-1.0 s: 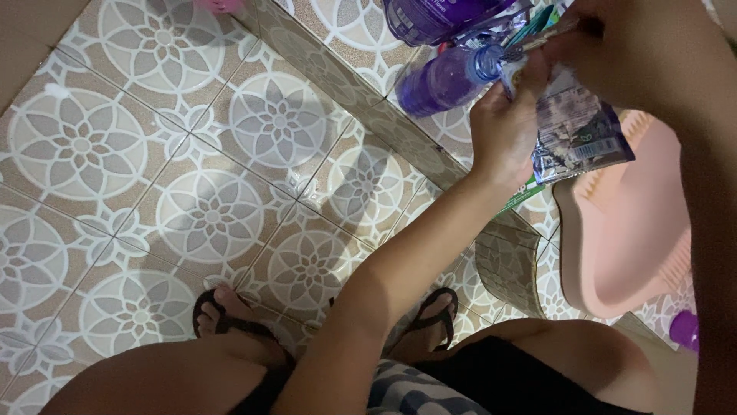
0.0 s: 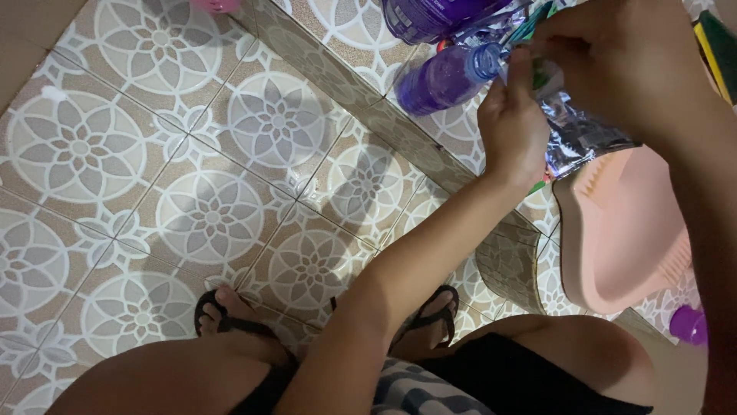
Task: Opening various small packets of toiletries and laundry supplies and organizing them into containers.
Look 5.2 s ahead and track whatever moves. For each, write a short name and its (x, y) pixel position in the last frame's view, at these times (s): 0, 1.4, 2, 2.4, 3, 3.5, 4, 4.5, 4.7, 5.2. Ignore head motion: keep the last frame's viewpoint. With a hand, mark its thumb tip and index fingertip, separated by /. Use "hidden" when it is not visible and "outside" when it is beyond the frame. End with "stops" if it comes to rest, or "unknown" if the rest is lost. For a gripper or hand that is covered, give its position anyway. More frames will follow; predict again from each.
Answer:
silver foil sachet: (572, 115) (628, 64) (647, 84) (609, 116) (587, 111) (586, 103) (593, 114) (584, 111) (584, 105) outside
left hand: (518, 57)/(548, 67) (587, 124)/(576, 121) (588, 126)/(564, 166) (576, 134)/(538, 154) (589, 95)/(576, 100) (565, 76)/(572, 92) (555, 54)/(567, 70) (520, 52)/(544, 52) (516, 63)/(532, 52) (532, 117)/(514, 78)
right hand: (541, 52)/(546, 42) (595, 134)/(615, 119) (605, 111)/(608, 84) (596, 123)/(638, 122) (603, 83)/(620, 61) (570, 66)/(578, 24) (571, 35)/(572, 22) (560, 41)/(546, 38) (550, 43)/(552, 40) outside

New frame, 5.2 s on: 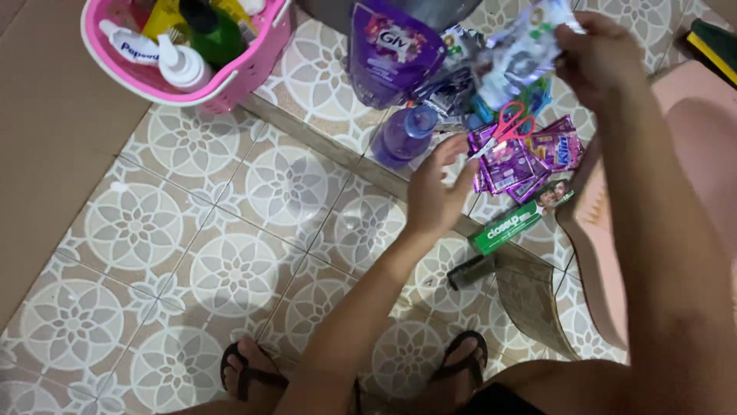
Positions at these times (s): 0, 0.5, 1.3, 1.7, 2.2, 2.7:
silver foil sachet: (524, 52) (463, 43) stops
small translucent purple bottle: (403, 136) (403, 136) (338, 114) (380, 126) (424, 136) (431, 135)
blue bottle cap: (474, 120) (474, 120) (474, 120) (478, 108) (506, 89) (475, 114)
pink-handled scissors: (502, 130) (502, 130) (516, 98) (537, 87) stops
left hand: (480, 164)/(462, 132) (452, 167)/(447, 159) (384, 115)/(322, 89) (418, 136)/(370, 105) (451, 150)/(413, 115) (452, 157)/(427, 113)
right hand: (560, 28)/(566, 19) (517, 98)/(502, 79) (491, 111)/(492, 101) (476, 118)/(477, 108) (506, 106)/(499, 71) (469, 140)/(466, 101)

